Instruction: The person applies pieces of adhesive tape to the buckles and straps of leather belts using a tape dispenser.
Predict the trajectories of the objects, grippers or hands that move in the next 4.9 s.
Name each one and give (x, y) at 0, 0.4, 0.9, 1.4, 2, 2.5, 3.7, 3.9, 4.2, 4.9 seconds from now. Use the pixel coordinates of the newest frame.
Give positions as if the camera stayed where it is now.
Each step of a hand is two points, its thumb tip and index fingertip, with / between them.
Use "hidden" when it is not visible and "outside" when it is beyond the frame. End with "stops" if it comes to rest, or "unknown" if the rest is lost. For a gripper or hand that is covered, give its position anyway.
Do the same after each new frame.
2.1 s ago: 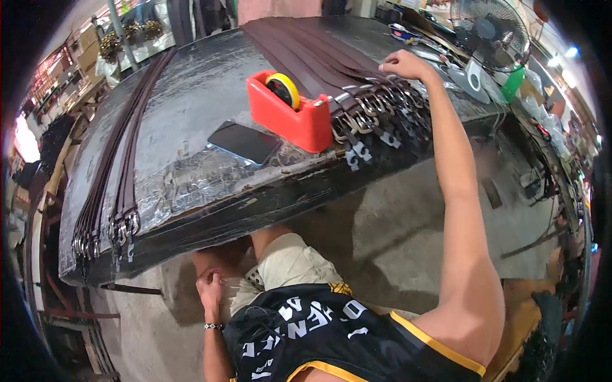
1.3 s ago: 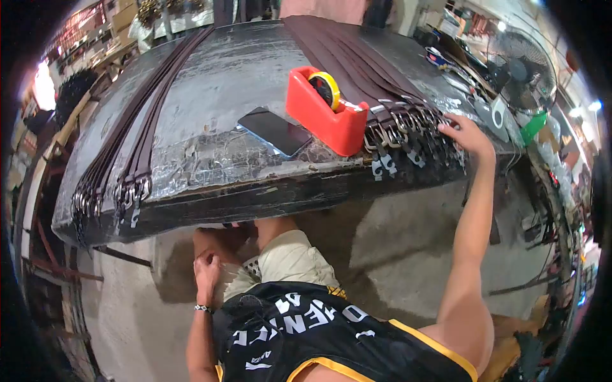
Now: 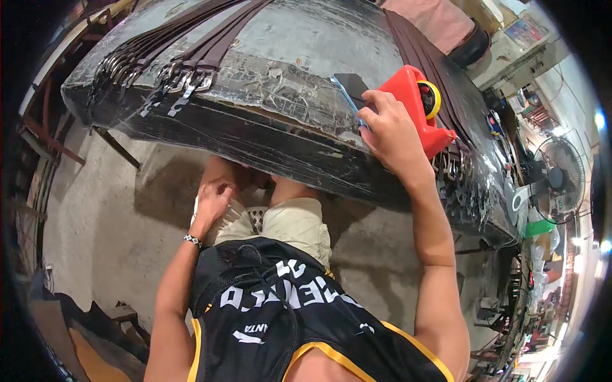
brown leather belt with buckle: (228, 38) (228, 38) (228, 38) (228, 38) (228, 38) (228, 38) (283, 34) (267, 63) (253, 102) (262, 117)
grey and white paper label strip: hidden hidden (352, 101) (332, 124) (282, 184) (312, 179) (353, 153) (337, 159) (278, 161) (233, 169)
left hand: (230, 186)/(231, 185) (229, 187)/(230, 186) (229, 188)/(230, 187) (251, 182)/(255, 184) (278, 186)/(284, 196) (290, 204)/(286, 213) (255, 70)/(232, 53) (248, 137)/(234, 117) (236, 175)/(233, 161) (228, 172)/(234, 172)
right hand: (366, 127)/(364, 114) (360, 122)/(358, 112) (366, 104)/(369, 99) (353, 140)/(356, 134) (289, 187)/(285, 182) (323, 168)/(314, 171) (359, 167)/(352, 154) (342, 168)/(337, 159) (296, 166)/(292, 154) (242, 168)/(246, 142)

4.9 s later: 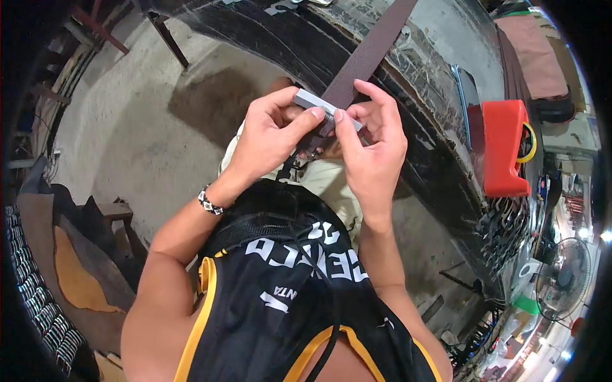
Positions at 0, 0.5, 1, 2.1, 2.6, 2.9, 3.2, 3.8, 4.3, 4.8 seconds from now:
left hand: (319, 110)/(323, 112) (320, 108)/(324, 112) (320, 111)/(324, 113) (317, 109)/(323, 117) (310, 108)/(319, 115) (310, 105)/(303, 95) (313, 107)/(308, 106) (316, 107)/(319, 109) stops
right hand: (340, 113)/(358, 87) (343, 113)/(360, 87) (351, 126)/(354, 130) (338, 116)/(337, 121) (335, 115)/(334, 121) (335, 114)/(333, 120) (336, 114)/(332, 120) (340, 114)/(334, 121) (337, 119)/(334, 124) (333, 117)/(335, 125)

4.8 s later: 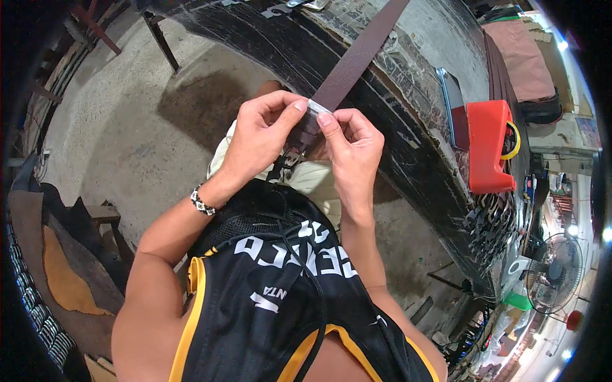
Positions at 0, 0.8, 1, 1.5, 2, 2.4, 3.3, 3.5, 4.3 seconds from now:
brown leather belt with buckle: (355, 59) (354, 61) (354, 61) (353, 62) (350, 59) (347, 72) (357, 71) stops
left hand: (305, 108)/(309, 108) (302, 108)/(308, 112) (302, 107)/(308, 111) (307, 107)/(311, 112) (309, 114)/(321, 128) (308, 103)/(327, 126) (316, 115)/(313, 133) (316, 114)/(316, 133) (316, 109)/(320, 125)
right hand: (323, 116)/(324, 123) (327, 117)/(325, 121) (327, 116)/(324, 121) (328, 115)/(323, 122) (331, 114)/(322, 103) (334, 111)/(332, 118) (334, 114)/(338, 121) (330, 119)/(332, 124) (331, 119)/(332, 125)

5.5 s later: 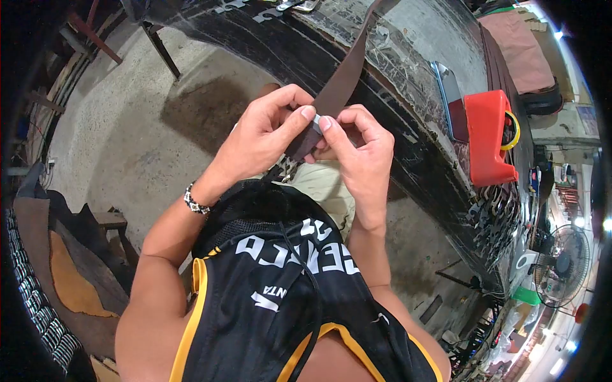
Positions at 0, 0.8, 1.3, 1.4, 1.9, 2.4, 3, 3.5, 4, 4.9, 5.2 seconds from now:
left hand: (313, 110)/(318, 117) (312, 112)/(318, 119) (316, 117)/(321, 118) (314, 114)/(319, 120) (313, 115)/(311, 131) (312, 118)/(310, 129) (311, 121)/(307, 131) (313, 123)/(308, 133) (312, 123)/(306, 131) (311, 115)/(299, 132) (310, 117)/(299, 133)
right hand: (323, 121)/(327, 127) (326, 120)/(325, 127) (323, 124)/(322, 132) (325, 128)/(323, 135) (323, 128)/(325, 136) (320, 127)/(325, 136) (323, 128)/(326, 135) (320, 130)/(326, 139) (318, 126)/(323, 135) (321, 132)/(327, 142) (320, 131)/(324, 141)

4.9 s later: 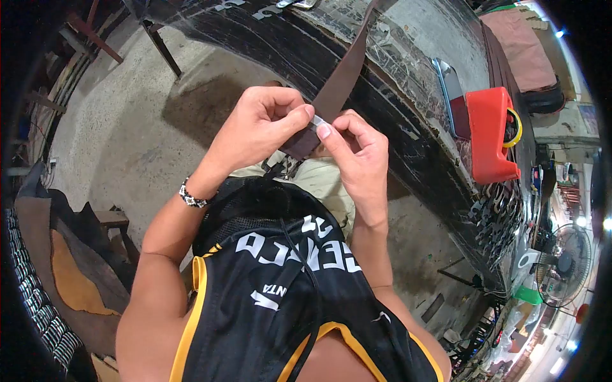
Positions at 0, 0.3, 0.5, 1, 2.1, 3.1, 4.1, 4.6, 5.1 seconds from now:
brown leather belt with buckle: (346, 73) (345, 73) (345, 73) (345, 75) (344, 77) (349, 75) (382, 30) (394, 24) (394, 25)
piece of clear adhesive tape: hidden hidden hidden hidden hidden hidden (513, 155) (524, 160) (519, 170)
left hand: (311, 111)/(299, 128) (310, 113)/(299, 129) (310, 112)/(299, 128) (308, 113)/(302, 127) (305, 134)/(306, 126) (307, 130)/(309, 125) stops
right hand: (321, 128)/(327, 138) (320, 128)/(325, 138) (319, 126)/(325, 137) (321, 127)/(324, 137) (319, 122)/(324, 133) (326, 126)/(326, 133) (519, 159)/(509, 158) (529, 163)/(522, 161) (523, 180)/(515, 178)

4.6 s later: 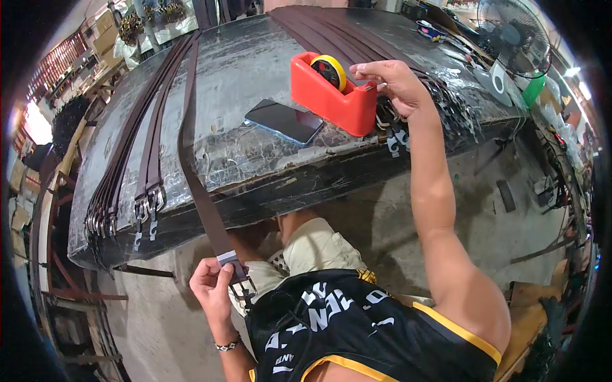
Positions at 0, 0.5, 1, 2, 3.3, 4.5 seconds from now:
brown leather belt with buckle: (188, 164) (188, 164) (189, 166) (187, 168) (211, 227) (209, 221)
piece of clear adhesive tape: (356, 73) (362, 84) (366, 86) (369, 89) (238, 229) (227, 252)
right hand: (360, 68)/(358, 75) (375, 84)/(370, 92) (376, 88)/(369, 97) (372, 89)/(368, 97) (235, 230)/(230, 219) (229, 254)/(211, 230)

